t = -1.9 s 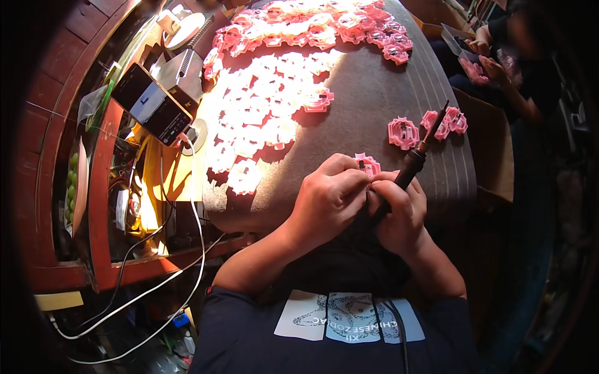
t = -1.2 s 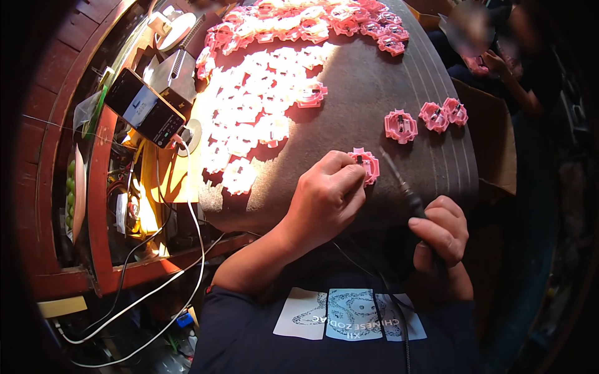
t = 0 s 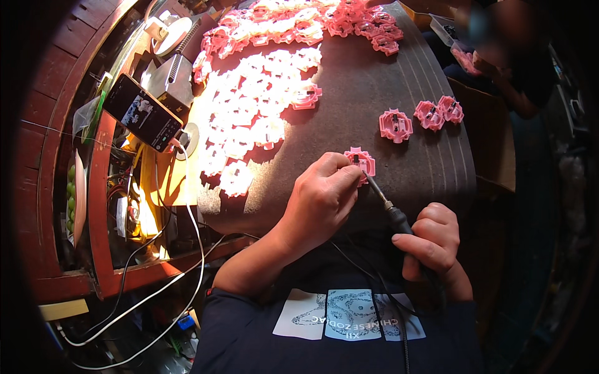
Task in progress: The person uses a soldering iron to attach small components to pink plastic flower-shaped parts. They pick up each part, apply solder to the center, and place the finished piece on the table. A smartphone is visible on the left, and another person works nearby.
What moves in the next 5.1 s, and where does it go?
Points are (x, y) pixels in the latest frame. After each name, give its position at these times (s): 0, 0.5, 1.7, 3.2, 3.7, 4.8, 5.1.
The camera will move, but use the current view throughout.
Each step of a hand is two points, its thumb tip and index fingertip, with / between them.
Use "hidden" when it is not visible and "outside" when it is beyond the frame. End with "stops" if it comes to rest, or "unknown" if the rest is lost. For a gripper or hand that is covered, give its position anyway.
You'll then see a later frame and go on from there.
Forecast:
soldering iron: (398, 220) (418, 202) (404, 136) (401, 156) (401, 146) (401, 159) (403, 178)
pink plastic flower part: (360, 164) (360, 164) (360, 165) (379, 139) stops
pink plastic flower part: (236, 179) (236, 179) (236, 179) (343, 166) (352, 166) stops
left hand: (353, 184)/(361, 173) (352, 184)/(362, 172) (353, 184)/(362, 171) (327, 198)/(339, 161) (348, 198)/(361, 168) (351, 182)/(357, 171) (349, 181)/(356, 171)
right hand: (398, 252)/(396, 236) (409, 234)/(413, 218) (362, 186)/(376, 158) (353, 204)/(366, 184) (362, 192)/(366, 177) (357, 196)/(366, 183) (394, 241)/(410, 191)

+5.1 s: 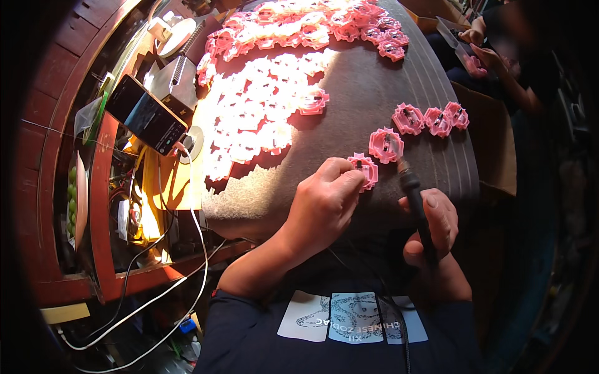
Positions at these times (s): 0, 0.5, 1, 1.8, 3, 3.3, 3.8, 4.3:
soldering iron: (411, 185) (403, 225) (400, 224) (400, 226) (416, 189) (427, 176) (413, 150) (410, 145)
right hand: (401, 248)/(418, 198) (406, 257)/(410, 239) (402, 249)/(406, 237) (400, 251)/(404, 239) (407, 226)/(415, 209) (407, 212)/(411, 201) (372, 198)/(389, 178) (370, 196)/(386, 175)

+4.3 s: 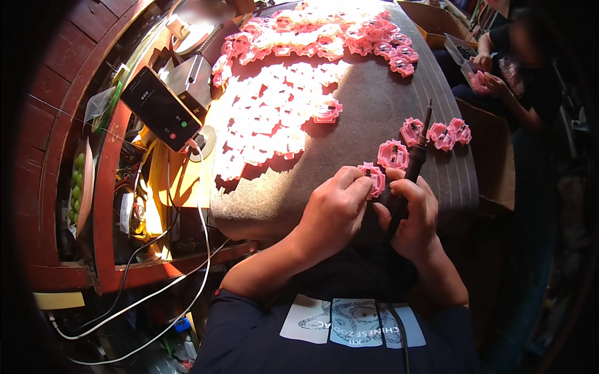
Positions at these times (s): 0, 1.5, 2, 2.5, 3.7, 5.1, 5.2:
soldering iron: (416, 157) (415, 121) (417, 154) (399, 156) (408, 158) (412, 156) (411, 154)
pink plastic flower part: (372, 180) (391, 150) (402, 144) stops
pink plastic flower part: (326, 110) (335, 114) (358, 169) (362, 183) (362, 183) (368, 175) (366, 176)
left hand: (366, 197)/(370, 185) (335, 135)/(337, 121) (346, 197)/(363, 165) (287, 162)/(277, 131) (208, 144)/(183, 126) (371, 200)/(380, 179) (369, 201)/(379, 181)
right hand: (376, 204)/(393, 184) (397, 158)/(398, 138) (374, 201)/(393, 180) (366, 199)/(373, 186) (376, 195)/(380, 184) (377, 197)/(383, 184) (374, 193)/(385, 180)

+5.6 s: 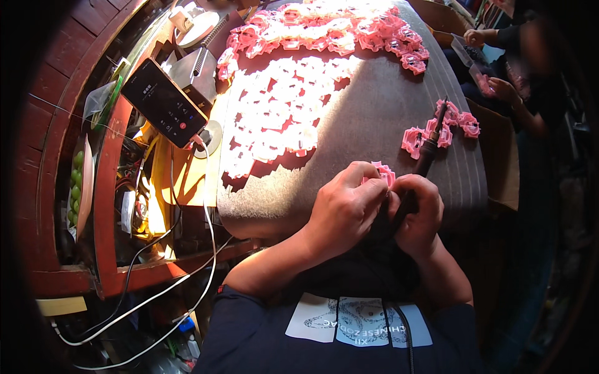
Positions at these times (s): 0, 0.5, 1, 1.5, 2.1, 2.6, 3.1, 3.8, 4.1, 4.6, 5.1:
soldering iron: (427, 154) (428, 176) (433, 186) (418, 230) (414, 232) (414, 233) (432, 189) (401, 149) stops
right hand: (389, 194)/(402, 181) (382, 208)/(391, 199) (404, 257)/(421, 213) (423, 267)/(429, 246) (420, 266)/(425, 248) (420, 267)/(425, 248) (412, 246)/(426, 215) (378, 202)/(393, 173) (381, 199)/(392, 176) (384, 200)/(393, 176) (382, 195)/(391, 173)

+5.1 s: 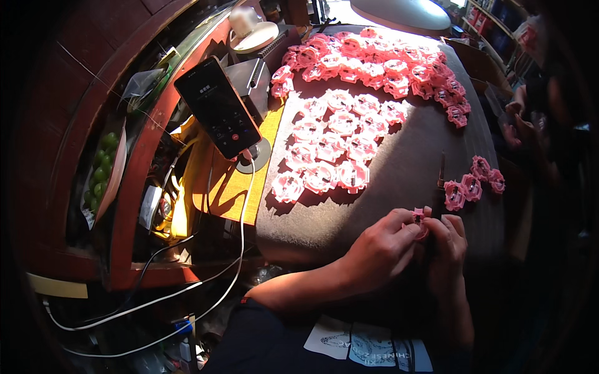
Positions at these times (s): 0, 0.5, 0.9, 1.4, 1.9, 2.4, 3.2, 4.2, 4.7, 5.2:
soldering iron: (438, 200) (453, 178) (438, 195) (430, 200) (433, 204) (430, 203) (431, 201) (442, 233) (430, 277) (426, 277)
pink plastic flower part: (418, 223) (436, 198) (445, 199) stops
pink plastic flower part: (353, 176) (377, 206) (403, 220) stops
left hand: (413, 244)/(419, 227) (380, 226)/(382, 211) (391, 238)/(403, 226) (388, 245)/(396, 230) (398, 244)/(412, 228) (400, 238)/(407, 229) (398, 235)/(407, 227) (395, 237)/(405, 229) stops
right hand: (414, 239)/(426, 220) (439, 210)/(443, 187) (420, 228)/(426, 213) (418, 231)/(416, 218) (410, 240)/(417, 226) (410, 238)/(416, 225) (410, 236)/(418, 224) (419, 268)/(435, 252) (426, 314)/(434, 288) (423, 314)/(428, 291)

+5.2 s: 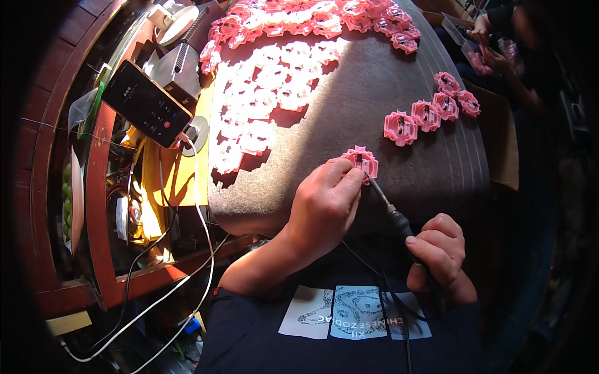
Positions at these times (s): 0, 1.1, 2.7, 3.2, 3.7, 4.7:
soldering iron: (401, 224) (410, 217) (400, 225) (400, 224) (413, 214) (427, 198)
right hand: (405, 269)/(407, 240) (407, 259)/(416, 234) (403, 257)/(407, 240) (404, 256)/(408, 238) (408, 257)/(421, 232) (410, 247)/(422, 221)

